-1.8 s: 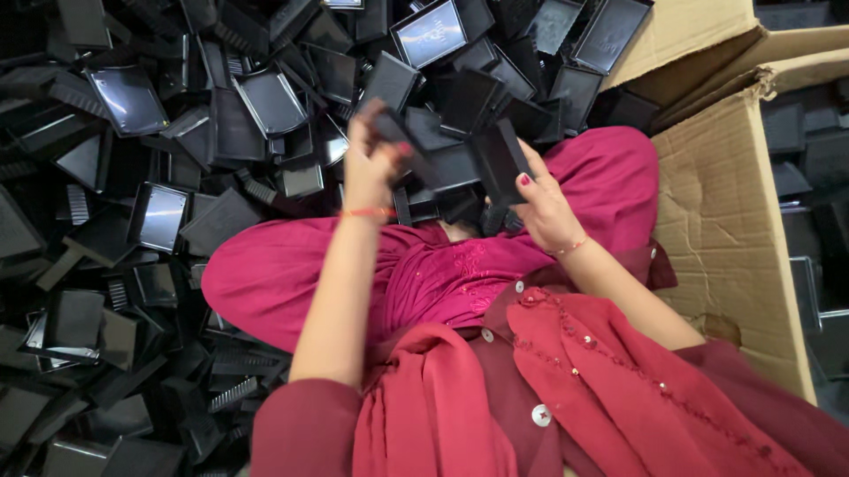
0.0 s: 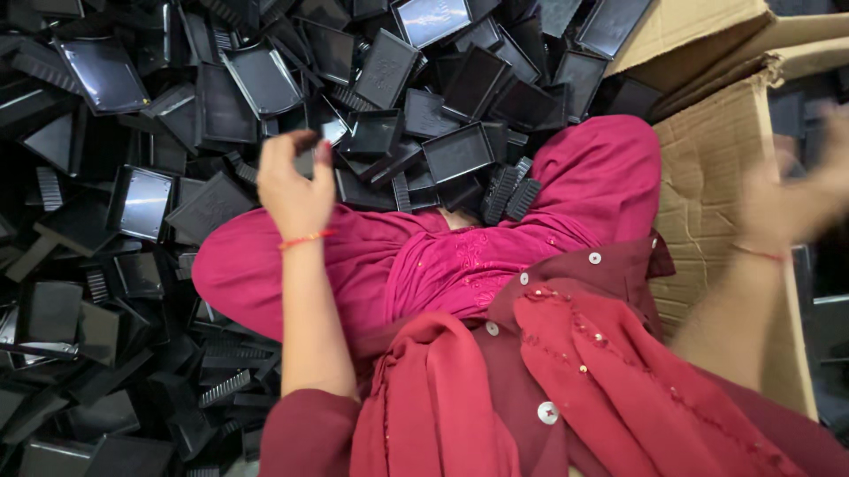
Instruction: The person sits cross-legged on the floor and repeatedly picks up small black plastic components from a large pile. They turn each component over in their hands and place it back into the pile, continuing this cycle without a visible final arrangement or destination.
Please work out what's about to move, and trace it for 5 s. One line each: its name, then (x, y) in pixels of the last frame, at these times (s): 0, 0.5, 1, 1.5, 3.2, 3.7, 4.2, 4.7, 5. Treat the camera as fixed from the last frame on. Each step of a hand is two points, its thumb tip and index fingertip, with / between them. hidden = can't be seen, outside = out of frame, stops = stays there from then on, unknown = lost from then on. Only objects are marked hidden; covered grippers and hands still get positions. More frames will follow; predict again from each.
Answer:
black plastic box half: hidden (276, 63) (440, 134) (437, 161) hidden hidden hidden hidden hidden
black ribbed plastic box half: (458, 152) (448, 154) (478, 115) (471, 144) (526, 166) hidden hidden hidden hidden
black ribbed plastic box half: hidden hidden hidden hidden hidden hidden hidden (453, 156) (449, 197)
left hand: (323, 140)/(307, 137) (299, 85)/(247, 48) (447, 162)/(423, 120) (460, 192)/(421, 123) (436, 190)/(428, 155) (278, 157)/(295, 137) (272, 162)/(262, 158) (324, 110)/(294, 91) (353, 138)/(329, 105)

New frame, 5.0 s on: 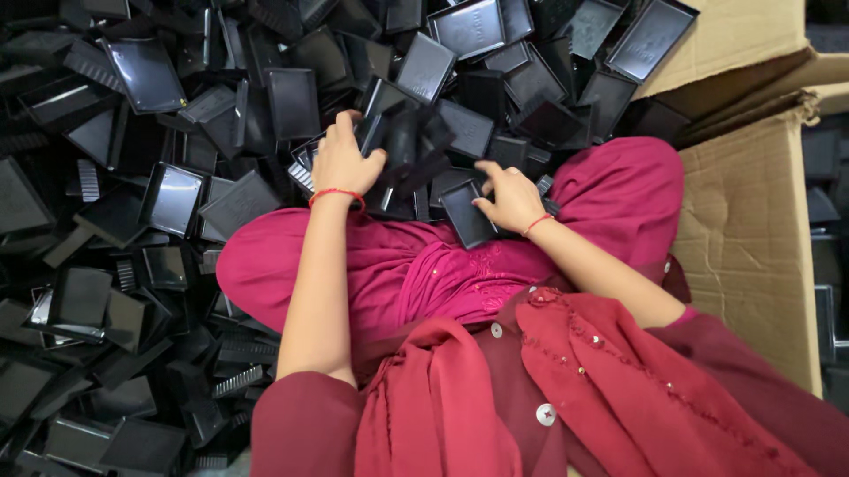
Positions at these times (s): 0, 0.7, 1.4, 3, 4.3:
black ribbed plastic box half: (468, 212) (460, 161) (485, 200) hidden hidden
left hand: (377, 149)/(356, 116) (461, 209)/(428, 119) (483, 226)/(450, 147) (277, 125)/(251, 116) (469, 200)/(439, 125)
right hand: (476, 203)/(478, 165) (474, 208)/(476, 160) (488, 234)/(491, 178) (667, 138)/(711, 92) (466, 200)/(479, 152)

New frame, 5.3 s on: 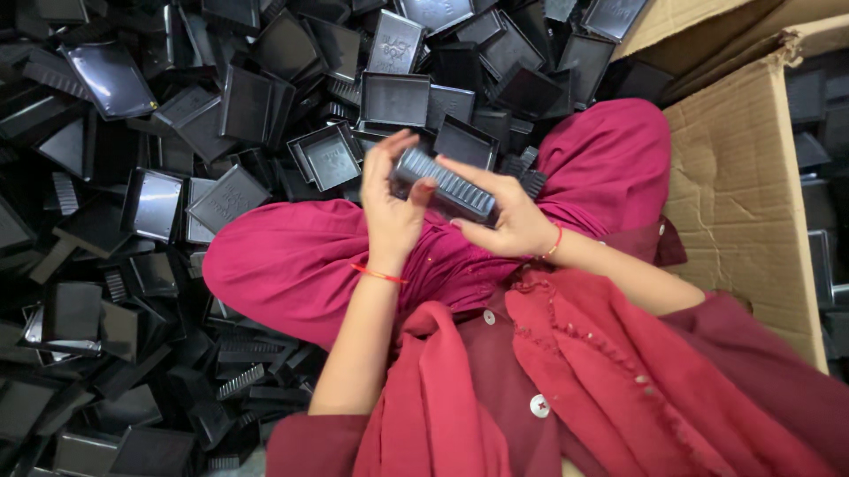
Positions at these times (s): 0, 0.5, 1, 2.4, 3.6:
black ribbed plastic box half: (446, 186) (660, 152) hidden hidden hidden
black ribbed plastic box half: (395, 99) (395, 99) (395, 99) (442, 135) (456, 171)
left hand: (427, 179)/(412, 148) (427, 140)/(438, 122) (244, 148)/(247, 148) (423, 140)/(406, 113) (463, 188)/(428, 128)
right hand: (459, 223)/(443, 162) (652, 180)/(663, 143) (686, 113)/(703, 81) (484, 150)/(478, 107) (482, 209)/(457, 139)

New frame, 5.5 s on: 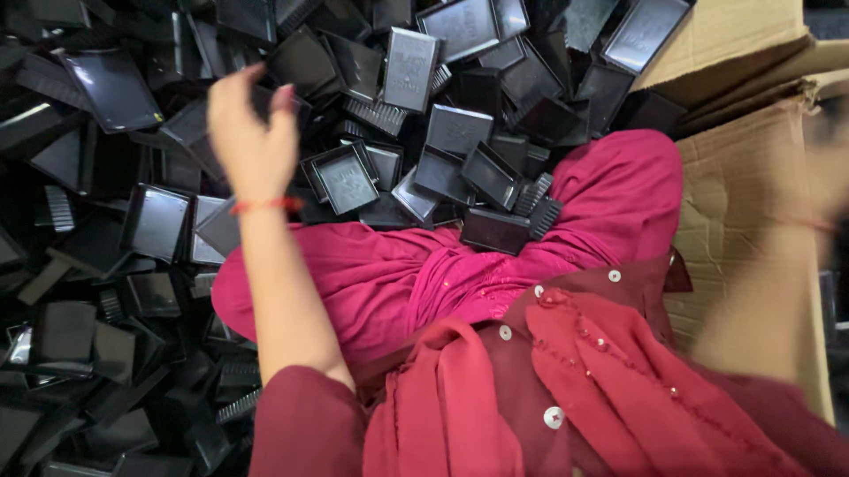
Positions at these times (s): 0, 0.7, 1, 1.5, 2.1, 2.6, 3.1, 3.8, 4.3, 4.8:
black plastic box half: hidden (303, 80) (381, 142) (480, 177) hidden hidden hidden hidden hidden hidden
black ribbed plastic box half: hidden hidden (450, 98) (518, 180) (512, 224) (550, 214) hidden hidden hidden hidden
black ribbed plastic box half: hidden hidden hidden hidden hidden hidden hidden (523, 120) (534, 146) (527, 137)
left hand: (283, 95)/(257, 75) (343, 113)/(340, 99) (357, 132)/(352, 111) (488, 192)/(470, 129) (494, 221)/(464, 155) (487, 226)/(472, 189) (363, 168)/(363, 163) (297, 109)/(279, 97) (422, 31)/outside (454, 144)/(419, 79)
right hand: (704, 99)/(740, 62) (420, 132)/(417, 88) (471, 103)/(449, 67) (531, 204)/(528, 161) (520, 260)/(528, 200) (568, 244)/(573, 201) (677, 150)/(708, 111) (548, 146)/(535, 118) (586, 138)/(542, 128) (545, 158)/(531, 117)

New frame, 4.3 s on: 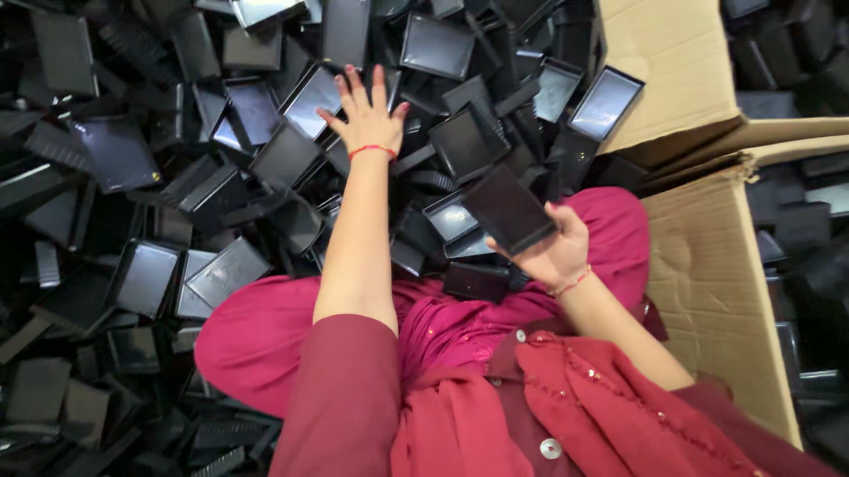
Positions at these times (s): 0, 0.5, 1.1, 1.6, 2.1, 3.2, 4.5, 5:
black ribbed plastic box half: (508, 209) (499, 204) (462, 262) (524, 255) hidden hidden hidden hidden
black ribbed plastic box half: hidden hidden hidden hidden hidden (469, 150) (446, 235) (444, 276)
black plastic box half: hidden (351, 176) (351, 176) (351, 176) (351, 176) (369, 183) hidden hidden
left hand: (406, 104)/(377, 68) (434, 207)/(401, 150) (459, 269)/(426, 207) (492, 253)/(466, 226) (330, 207)/(320, 199) (379, 221)/(376, 210) (453, 252)/(424, 188) (400, 224)/(414, 228)
right hand: (555, 203)/(515, 193) (516, 224)/(502, 187) (476, 299)/(469, 243) (549, 281)/(551, 248) (720, 209)/(760, 177) (476, 165)/(486, 150) (468, 274)/(452, 220) (459, 300)/(448, 254)

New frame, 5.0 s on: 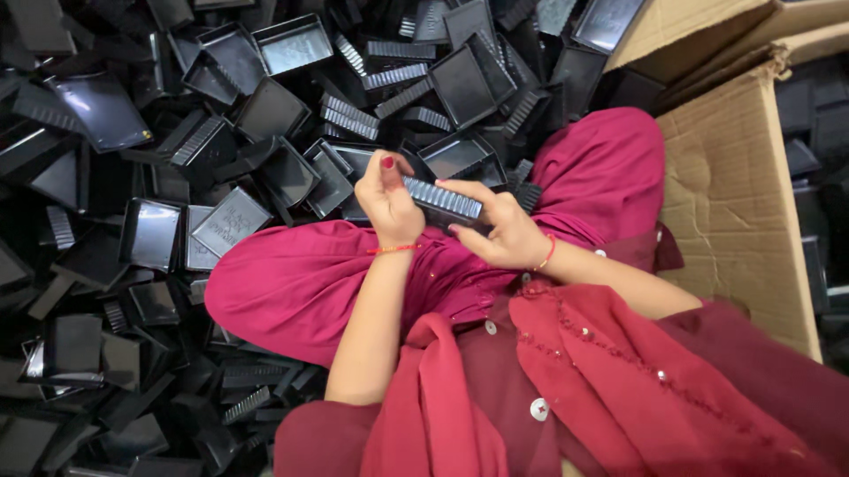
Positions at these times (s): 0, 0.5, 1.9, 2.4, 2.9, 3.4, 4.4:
black ribbed plastic box half: hidden hidden (475, 88) (417, 141) (437, 148) (410, 151) hidden
left hand: (391, 151)/(408, 157) (385, 141)/(389, 133) (328, 164)/(322, 149) (383, 127)/(389, 106) (427, 147)/(407, 115) (387, 144)/(381, 123) (237, 136)/(213, 129)
right hand: (459, 228)/(444, 181) (765, 135)/(808, 96) (495, 91)/(499, 66) (423, 160)/(417, 116) (453, 155)/(440, 114) (437, 197)/(420, 132) unknown

